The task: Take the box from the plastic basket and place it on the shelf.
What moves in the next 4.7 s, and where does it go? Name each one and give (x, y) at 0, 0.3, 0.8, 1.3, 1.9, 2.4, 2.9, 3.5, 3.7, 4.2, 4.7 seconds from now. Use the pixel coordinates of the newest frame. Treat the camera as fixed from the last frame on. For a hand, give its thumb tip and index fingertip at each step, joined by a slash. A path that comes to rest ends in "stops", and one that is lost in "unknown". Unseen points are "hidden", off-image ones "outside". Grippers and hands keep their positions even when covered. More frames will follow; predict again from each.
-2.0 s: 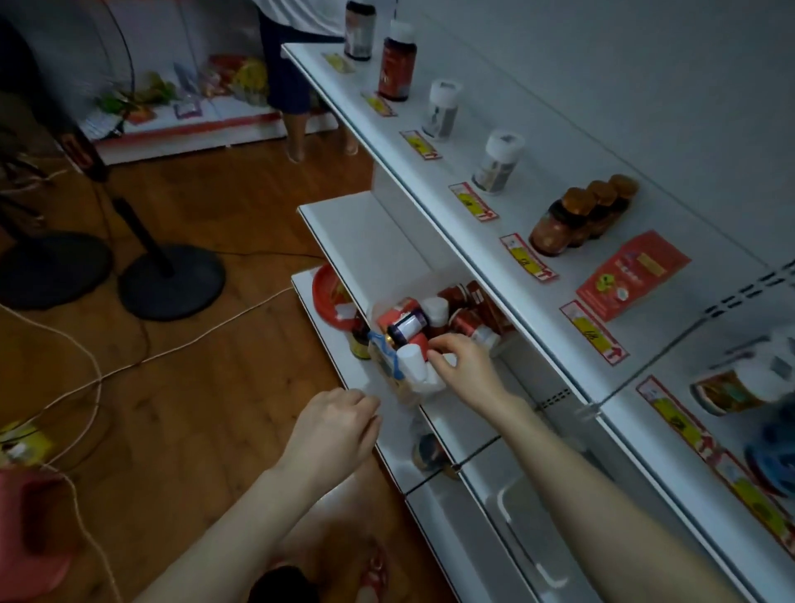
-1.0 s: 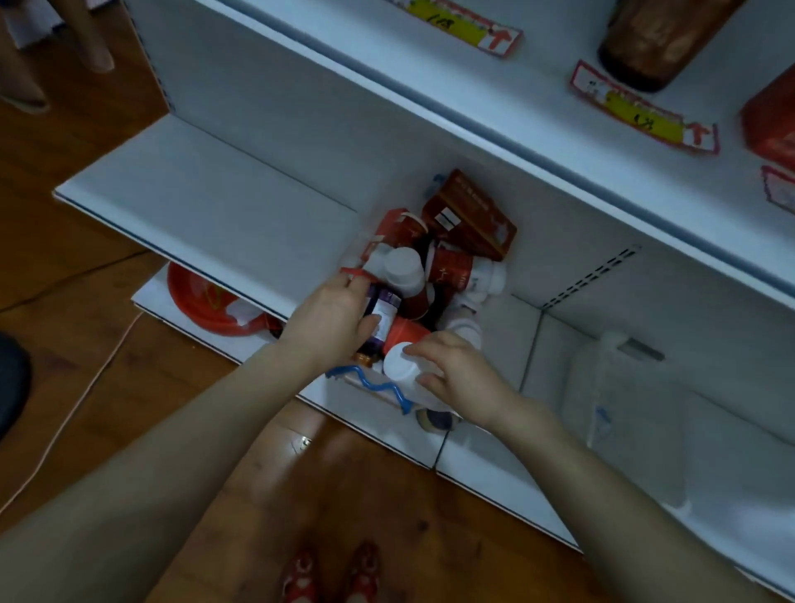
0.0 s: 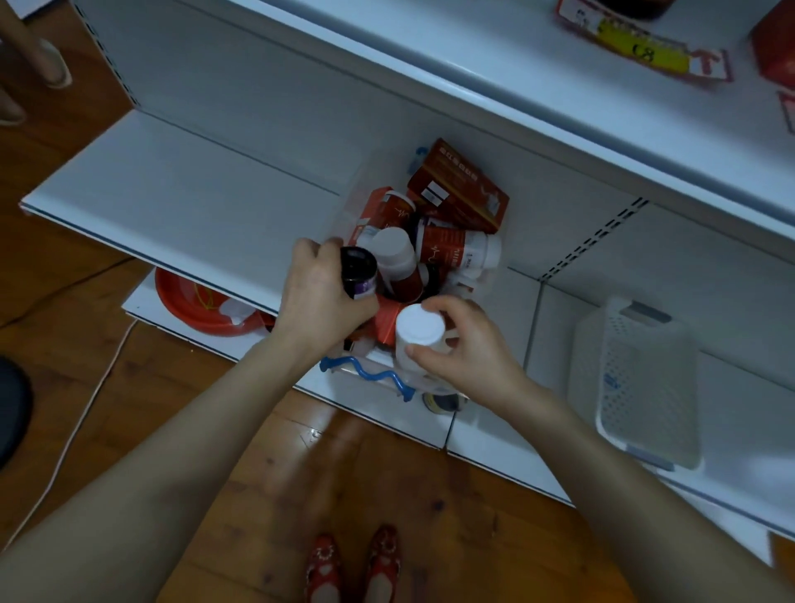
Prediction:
white bottle with blue label: (420, 338) (428, 340) (424, 342) (588, 224) hidden hidden hidden hidden hidden outside outside
purple bottle with gold cap: (358, 276) (287, 283) (160, 303) hidden hidden hidden hidden hidden hidden hidden hidden
left hand: (370, 289)/(342, 236) (319, 289)/(259, 254) (88, 281)/(95, 284) unknown
right hand: (405, 342)/(418, 298) (415, 347)/(435, 290) (482, 372)/(456, 353) unknown

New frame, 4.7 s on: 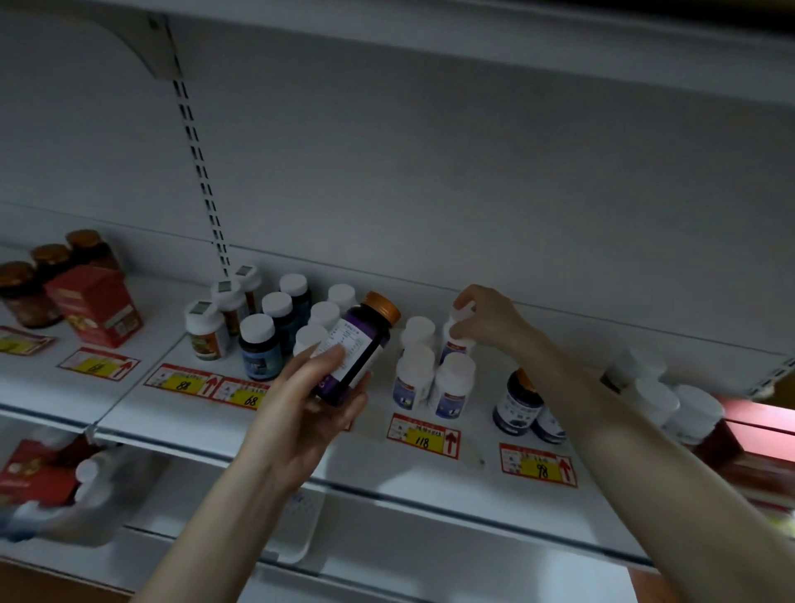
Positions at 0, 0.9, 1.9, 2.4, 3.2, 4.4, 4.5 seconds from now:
purple bottle with gold cap: (353, 349) (369, 347) (535, 373) (564, 326) (527, 356) (489, 387) (489, 387)
left hand: (342, 356)/(346, 339) (358, 356)/(358, 327) (502, 426)/(493, 393) (509, 529)/(504, 528) (507, 528)/(506, 529) (165, 567)/(182, 549) outside
right hand: (452, 329)/(455, 304) (419, 274)/(415, 296) (544, 319)/(542, 302) (561, 293)/(560, 280) (519, 347)/(515, 331) (234, 378)/(241, 381) (130, 415)/(140, 412)

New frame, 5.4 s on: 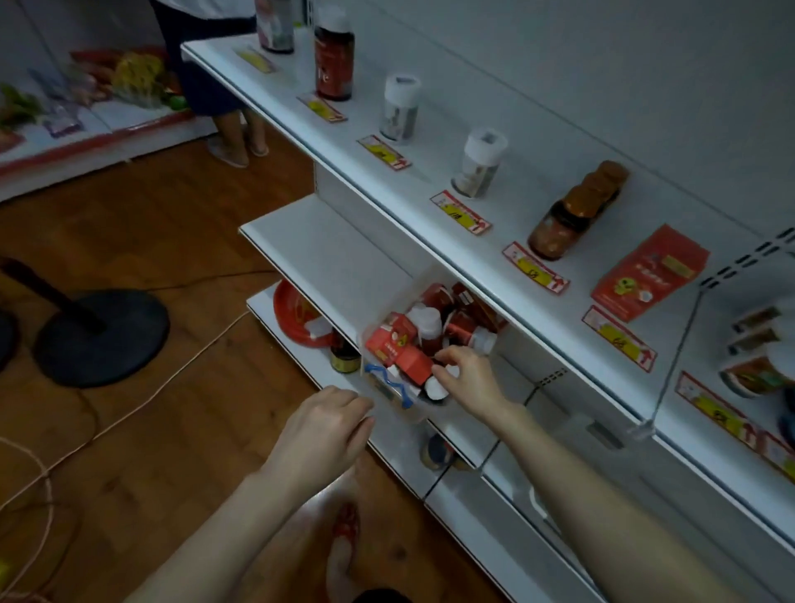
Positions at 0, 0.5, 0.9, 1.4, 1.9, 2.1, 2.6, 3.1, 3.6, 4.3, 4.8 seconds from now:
red box with yellow cartoon: (414, 364) (414, 364) (411, 365) (411, 367) (416, 370) (418, 371) (421, 377) (416, 364) (428, 348) (532, 316) (739, 316)
red box with yellow cartoon: (390, 337) (390, 337) (399, 342) (391, 349) (389, 352) (388, 356) (389, 356) (369, 315) (348, 289) (429, 253) (555, 227)
left hand: (372, 418)/(368, 421) (363, 361)/(360, 362) (391, 344)/(402, 310) (393, 344)/(404, 317) (395, 344)/(404, 328) (396, 344)/(400, 337) (398, 349)/(410, 332) (378, 301)/(366, 293) (339, 262)/(334, 266) (427, 222)/(420, 221) (544, 186)/(541, 201)
right hand: (435, 367)/(435, 359) (411, 374)/(418, 362) (404, 374)/(417, 350) (401, 387)/(418, 363) (411, 378)/(430, 352) (410, 379)/(431, 353) (413, 387)/(437, 361) (411, 378)/(441, 359) (464, 332)/(479, 316) (586, 294)/(610, 280) (783, 278)/outside

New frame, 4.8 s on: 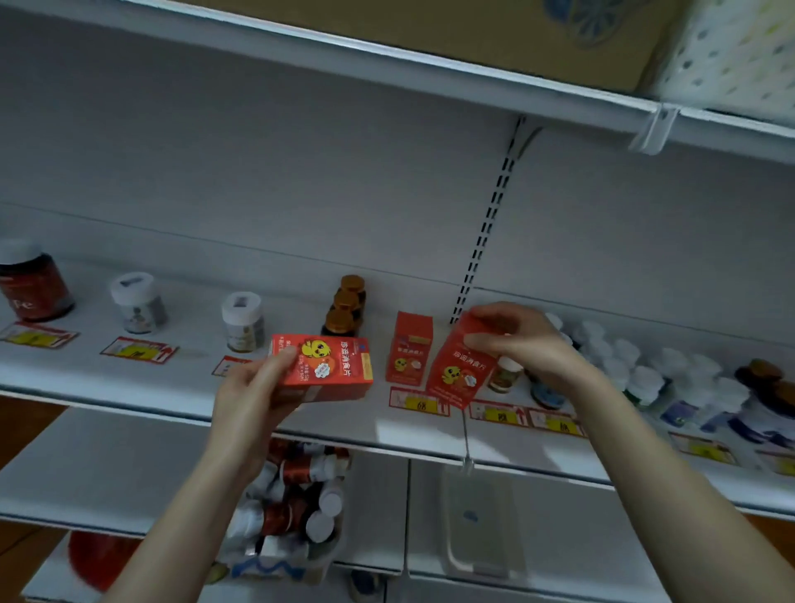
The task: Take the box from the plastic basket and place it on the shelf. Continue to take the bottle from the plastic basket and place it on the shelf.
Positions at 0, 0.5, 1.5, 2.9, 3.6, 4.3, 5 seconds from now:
red box with yellow cartoon: (463, 362) (455, 351) (445, 357) stops
red box with yellow cartoon: (322, 367) (344, 346) (348, 345) (431, 280) (410, 305) stops
left hand: (292, 349)/(296, 361) (318, 329)/(327, 336) (318, 336)/(331, 337) (404, 435)/(397, 435) (403, 436)/(396, 435) (404, 435)/(398, 439) (230, 540)/(229, 544)
right hand: (462, 337)/(466, 309) (449, 337)/(449, 310) (435, 323)/(438, 304) (423, 266)/(432, 242) (405, 304)/(404, 294) (412, 292)/(407, 293) (241, 372)/(242, 375)

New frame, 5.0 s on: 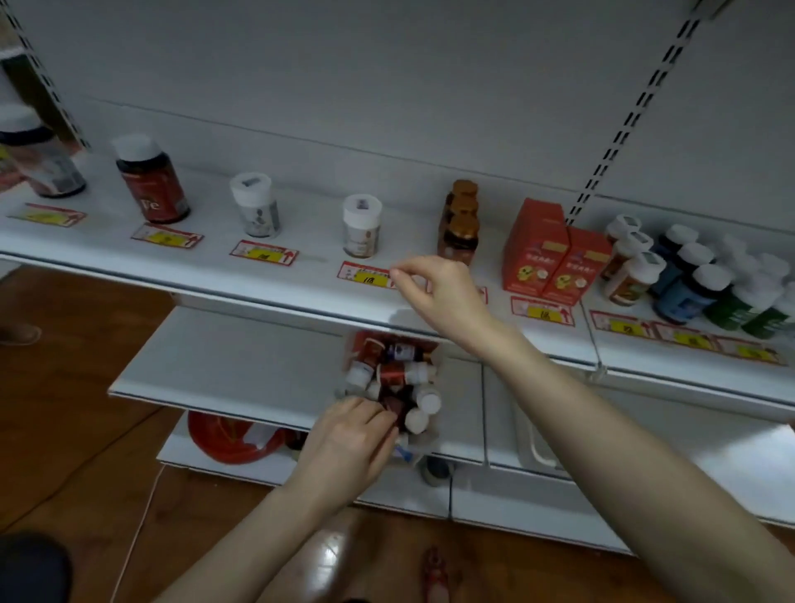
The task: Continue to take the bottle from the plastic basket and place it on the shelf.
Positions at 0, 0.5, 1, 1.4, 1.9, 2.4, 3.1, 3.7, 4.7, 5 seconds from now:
white bottle with blue label: (427, 399) (427, 399) (427, 399) (423, 401) (412, 400) (394, 426) (476, 401) outside outside outside
white bottle with red label: (363, 415) (363, 415) (371, 414) (370, 412) (351, 411) (316, 418) (365, 383) outside outside outside
left hand: (394, 423)/(387, 428) (326, 466)/(328, 458) (349, 415)/(357, 401) (363, 418)/(363, 397) (360, 412)/(347, 385) (330, 415)/(311, 374) (392, 381)/(371, 319) outside outside outside
right hand: (395, 272)/(391, 276) (389, 421)/(390, 414) (416, 428)/(418, 417) (420, 417)/(432, 390) (412, 408)/(418, 387) (408, 400)/(409, 399) (488, 366)/(494, 363) outside outside outside

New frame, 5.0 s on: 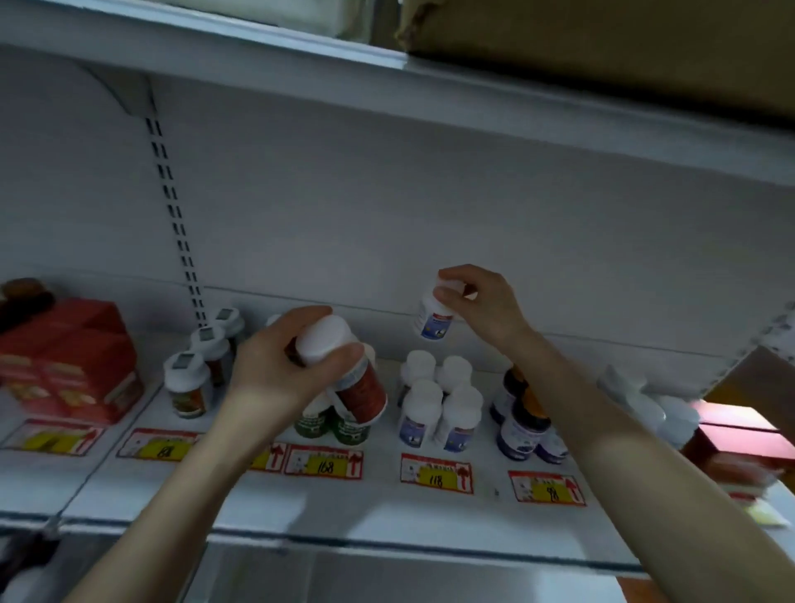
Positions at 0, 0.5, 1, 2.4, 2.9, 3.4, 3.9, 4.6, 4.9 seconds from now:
white bottle with blue label: (439, 310) (415, 338) (416, 343) (447, 358) stops
white bottle with red label: (344, 369) (328, 381) (338, 374) (426, 414) outside (645, 570) (771, 413) (676, 372) (647, 376)
left hand: (351, 345)/(332, 307) (344, 361)/(312, 319) (352, 351)/(326, 315) (430, 403)/(401, 334) outside/(463, 524) outside/(615, 572) (681, 532)/(652, 488) (666, 590)/(657, 580) (683, 576)/(658, 575)
right hand: (438, 287)/(436, 275) (406, 333)/(407, 321) (414, 327)/(418, 319) (445, 455)/(416, 425) (444, 504)/(450, 451) (694, 496)/(667, 467) outside/(789, 340) (681, 349)/(673, 330) (645, 376)/(636, 356)

